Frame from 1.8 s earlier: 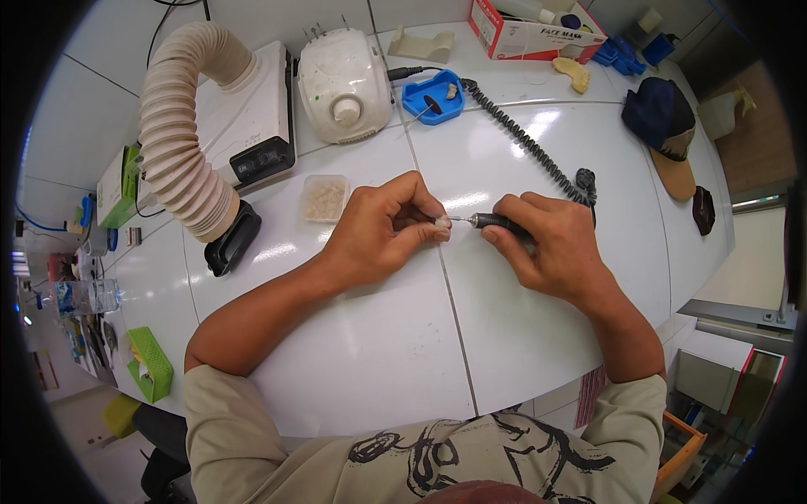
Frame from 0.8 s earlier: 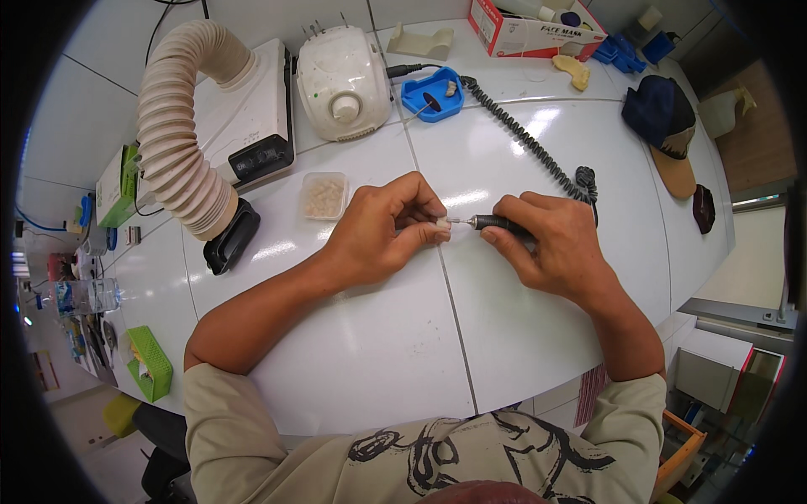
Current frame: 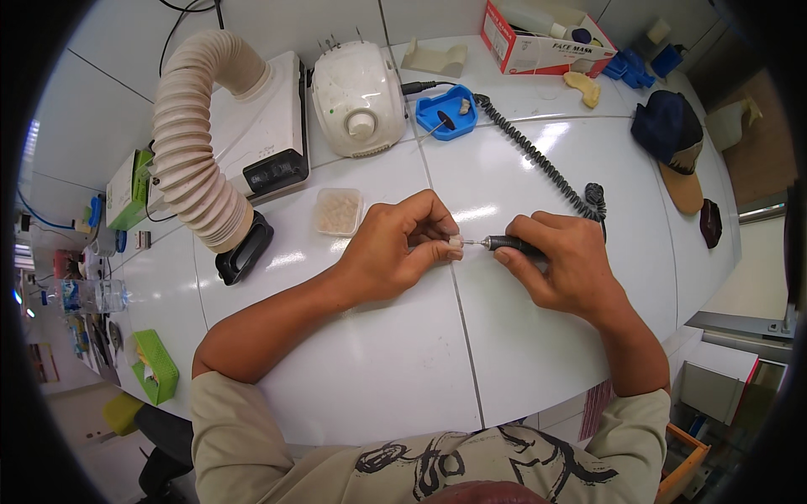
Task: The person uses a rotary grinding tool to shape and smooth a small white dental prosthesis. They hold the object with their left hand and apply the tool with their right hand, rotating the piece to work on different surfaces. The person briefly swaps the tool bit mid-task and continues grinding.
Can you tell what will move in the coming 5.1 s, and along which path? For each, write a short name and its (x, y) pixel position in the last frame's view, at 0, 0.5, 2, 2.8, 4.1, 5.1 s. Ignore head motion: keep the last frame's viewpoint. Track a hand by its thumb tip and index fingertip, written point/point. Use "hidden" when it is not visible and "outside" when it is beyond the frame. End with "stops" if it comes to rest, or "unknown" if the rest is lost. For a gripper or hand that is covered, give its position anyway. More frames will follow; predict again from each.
left hand: (451, 247)/(444, 236) (453, 248)/(446, 233) (451, 243)/(444, 232) (452, 236)/(441, 220) (450, 243)/(438, 227) (454, 240)/(446, 222)

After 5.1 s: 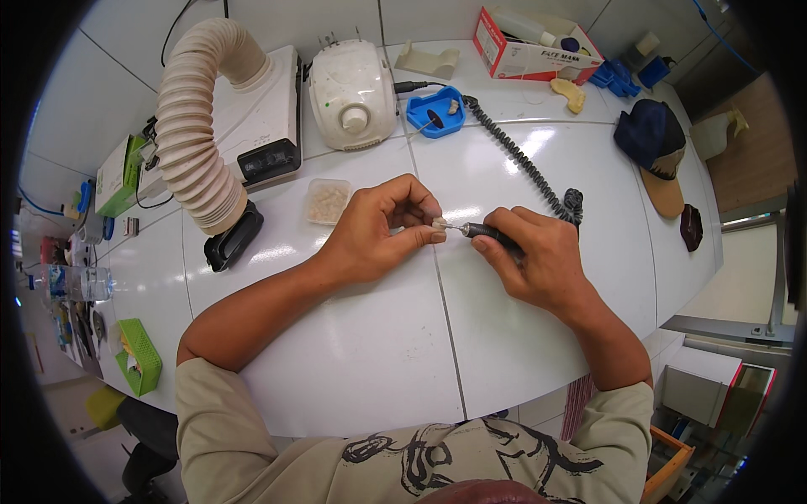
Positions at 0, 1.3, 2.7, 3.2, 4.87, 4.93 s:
black rotary handpiece with coiled cord: (493, 236) (496, 238) (492, 243) (493, 242) (488, 236) (481, 249)
metal grinding bit with tapered head: (451, 227) (455, 231) (451, 237) (453, 236) (429, 227) (419, 240)
left hand: (438, 234)/(431, 216) (440, 246)/(435, 225) (438, 250)/(434, 231) (439, 249)/(433, 230) (467, 283)/(432, 262) (474, 301)/(429, 280)
right hand: (475, 242)/(491, 232) (480, 245)/(496, 237) (478, 250)/(497, 242) (479, 249)/(496, 241) (486, 259)/(488, 206) (478, 269)/(483, 216)

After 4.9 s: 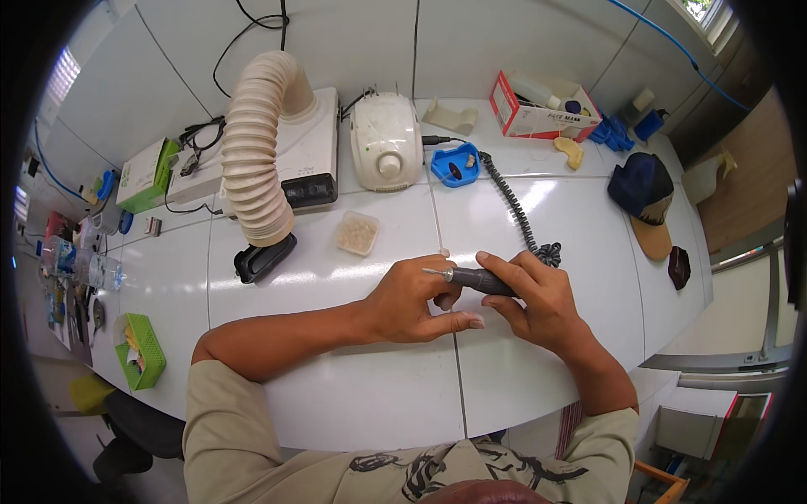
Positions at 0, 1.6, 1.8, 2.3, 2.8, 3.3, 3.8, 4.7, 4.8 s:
black rotary handpiece with coiled cord: (487, 281) (512, 257) (504, 265) (521, 229) (519, 228) (516, 232) (516, 237) stops
metal grinding bit with tapered head: (434, 271) (464, 241) (459, 253) (423, 217) stops
left hand: (479, 325)/(440, 306) (460, 263)/(461, 226) (456, 261)/(455, 244) (417, 218)/(414, 210) (390, 89)/(381, 73) (389, 83)/(382, 78) (463, 171)/(470, 185) (477, 190)/(478, 196) (478, 192)/(477, 197)
right hand: (482, 299)/(490, 252) (521, 271)/(527, 258) (513, 276)/(520, 263) (517, 248)/(534, 236) (518, 249)/(534, 237) (515, 251)/(532, 240) (502, 252)/(529, 253) (498, 258)/(525, 255) (499, 259)/(526, 257)

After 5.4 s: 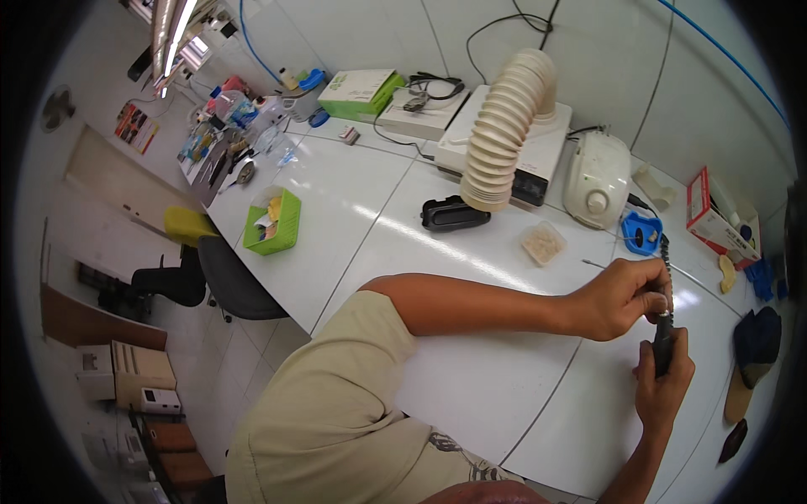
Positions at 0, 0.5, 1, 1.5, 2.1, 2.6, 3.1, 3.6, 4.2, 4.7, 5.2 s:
black rotary handpiece with coiled cord: (663, 340) (668, 333) (658, 332) (641, 340) (633, 350) (626, 352) (621, 353) (621, 356) (620, 357) (617, 358) (580, 376)
thin needle-like metal bit: hidden hidden (651, 291) (622, 301) (614, 309) (606, 312) (601, 311) (600, 312) (600, 311) (600, 311) (539, 339)
left hand: (662, 303)/(663, 304) (671, 306)/(666, 300) (640, 298)/(650, 255) (583, 316)/(591, 292) (609, 315)/(620, 304) (605, 324)/(614, 311) (599, 324)/(604, 312) (599, 326)/(602, 312) (597, 326)/(605, 314) (598, 323)/(603, 310) (578, 427)/(574, 365)
right hand: (646, 345)/(659, 345) (676, 337)/(665, 341) (673, 331)/(652, 341) (630, 338)/(638, 352) (614, 357)/(636, 340) (614, 359)/(627, 355) (601, 362)/(623, 360) (600, 364)/(622, 361) (604, 364)/(628, 356) (600, 365)/(621, 361) (578, 388)/(604, 374)

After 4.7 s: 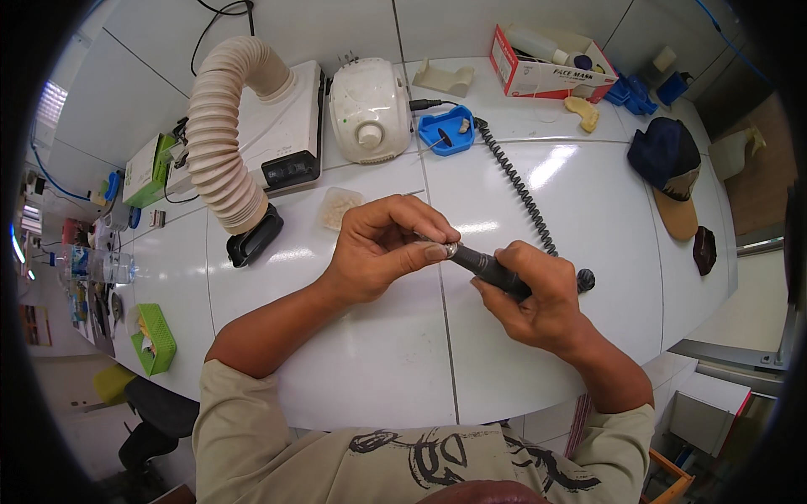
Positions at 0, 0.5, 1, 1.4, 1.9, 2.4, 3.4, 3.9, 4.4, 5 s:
black rotary handpiece with coiled cord: (493, 271) (464, 310) (452, 307) (461, 316) (510, 245) (507, 247) (507, 250) (503, 245) (506, 250) (505, 232)
thin needle-like metal bit: (431, 242) (396, 299) (378, 311) (390, 316) (448, 230) (449, 233) (451, 238) (449, 232) (456, 241) (460, 215)
left hand: (438, 255)/(434, 240) (495, 361)/(447, 305) (491, 329)/(443, 306) (483, 350)/(452, 307) (440, 237)/(440, 212) (441, 238)/(445, 228) (442, 245)/(449, 231) (440, 236)/(445, 229) (445, 247)/(450, 235) (437, 246)/(430, 216)
right hand: (479, 287)/(499, 272) (475, 318)/(490, 294) (480, 309)/(504, 297) (469, 338)/(488, 313) (510, 265)/(526, 247) (496, 269)/(516, 234) (501, 261)/(515, 238) (495, 263)/(508, 232) (509, 250)/(513, 239) (501, 238)/(521, 233)

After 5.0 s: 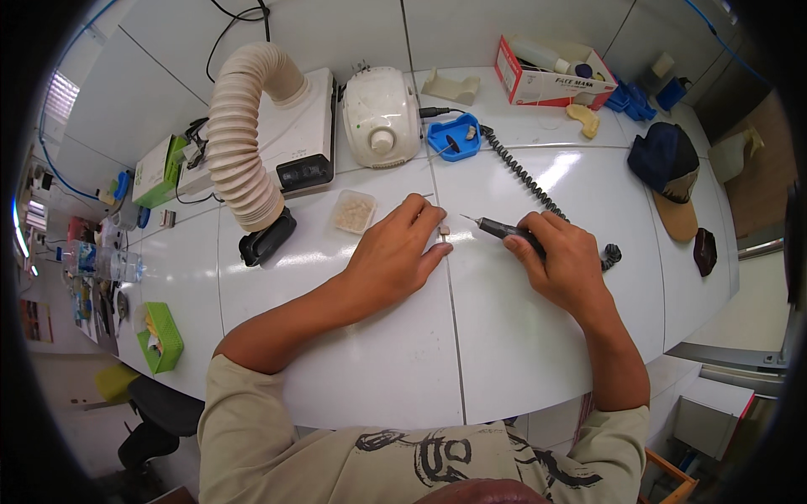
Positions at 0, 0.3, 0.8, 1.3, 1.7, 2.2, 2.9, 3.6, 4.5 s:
black rotary handpiece with coiled cord: (511, 234) (511, 238) (506, 249) stops
thin needle-like metal bit: (468, 218) (468, 226) (463, 237) stops
left hand: (446, 248)/(440, 219) (445, 241)/(442, 225) (447, 246)/(445, 227) stops
right hand: (507, 240)/(526, 236) (504, 251)/(528, 241) (501, 260)/(523, 249) (502, 256)/(521, 249) (499, 259)/(512, 247) stops

